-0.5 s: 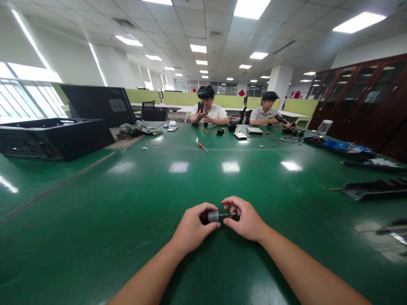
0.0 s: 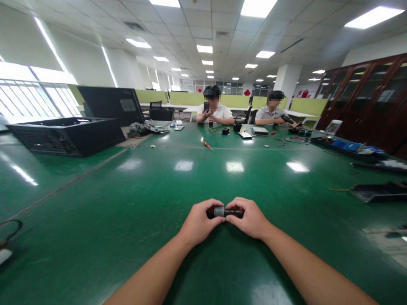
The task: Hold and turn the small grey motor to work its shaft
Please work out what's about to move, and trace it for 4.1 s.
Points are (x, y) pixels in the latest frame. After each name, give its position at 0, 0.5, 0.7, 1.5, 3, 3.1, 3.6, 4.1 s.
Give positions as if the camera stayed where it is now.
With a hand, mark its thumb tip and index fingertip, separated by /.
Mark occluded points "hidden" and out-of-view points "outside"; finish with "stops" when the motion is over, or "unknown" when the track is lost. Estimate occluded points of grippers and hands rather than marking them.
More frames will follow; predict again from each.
small grey motor with shaft: (219, 212) (219, 213) (219, 213) (218, 209) (214, 205) stops
left hand: (223, 219)/(225, 209) (223, 220)/(225, 209) (223, 220)/(225, 209) (222, 218)/(224, 207) (220, 212)/(218, 200) stops
right hand: (228, 218)/(226, 213) (229, 216)/(226, 214) (229, 216)/(227, 214) (230, 214)/(228, 212) (231, 208)/(228, 206) stops

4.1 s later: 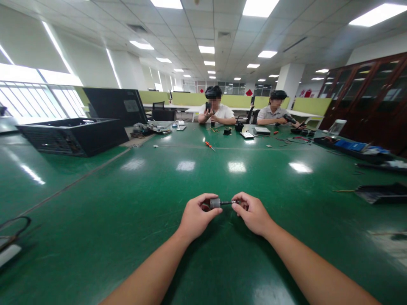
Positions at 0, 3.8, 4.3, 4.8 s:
small grey motor with shaft: (215, 203) hidden hidden (131, 238)
right hand: (233, 205)/(231, 203) (224, 218)/(227, 227) (223, 217)/(227, 226) (224, 217)/(224, 221)

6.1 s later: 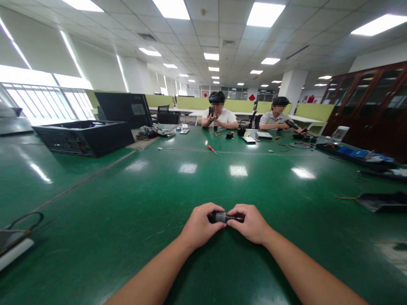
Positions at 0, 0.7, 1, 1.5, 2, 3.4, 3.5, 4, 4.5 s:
small grey motor with shaft: (221, 218) (221, 218) (220, 216) (219, 215) (219, 215) (216, 213) (218, 215) (215, 212) (215, 210)
left hand: (223, 224)/(225, 214) (224, 225)/(225, 214) (223, 224)/(224, 213) (224, 223)/(224, 211) (223, 221)/(224, 210) (220, 221)/(222, 210) (219, 221)/(222, 210) (219, 218)/(220, 208) (217, 216)/(219, 206)
right hand: (229, 222)/(226, 219) (230, 222)/(227, 221) (230, 221)/(228, 220) (231, 220)/(229, 218) (230, 218)/(230, 217) (231, 218)/(230, 218) (231, 219)/(230, 218) (232, 215)/(231, 215) (233, 215)/(231, 213)

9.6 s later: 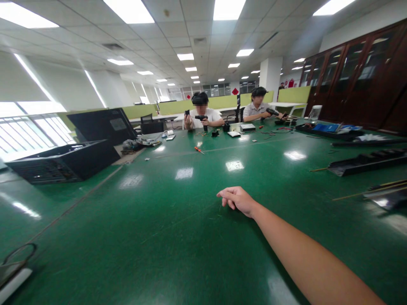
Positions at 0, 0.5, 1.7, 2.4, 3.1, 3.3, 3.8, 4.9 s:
small grey motor with shaft: hidden (141, 230) (206, 209) (207, 209) (206, 208) stops
right hand: (219, 193)/(217, 197) (219, 197)/(216, 198) (215, 211)/(212, 208) (214, 210)/(213, 210) (215, 209)/(215, 211) (215, 209)/(215, 210) (214, 208)/(214, 208) (216, 205)/(216, 206)

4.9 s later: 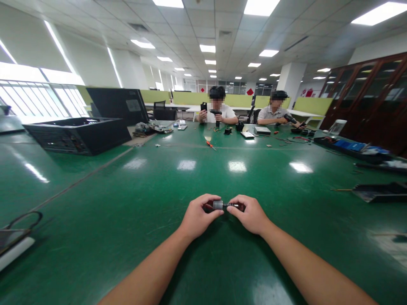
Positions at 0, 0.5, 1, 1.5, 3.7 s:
left hand: (222, 211)/(221, 199) (221, 209)/(219, 197) (220, 208)/(217, 196) (220, 208)/(216, 197) (228, 231)/(229, 213)
right hand: (229, 207)/(228, 207) (231, 206)/(230, 205) (232, 205)/(231, 204) (234, 203)/(233, 203) (229, 219)/(225, 228)

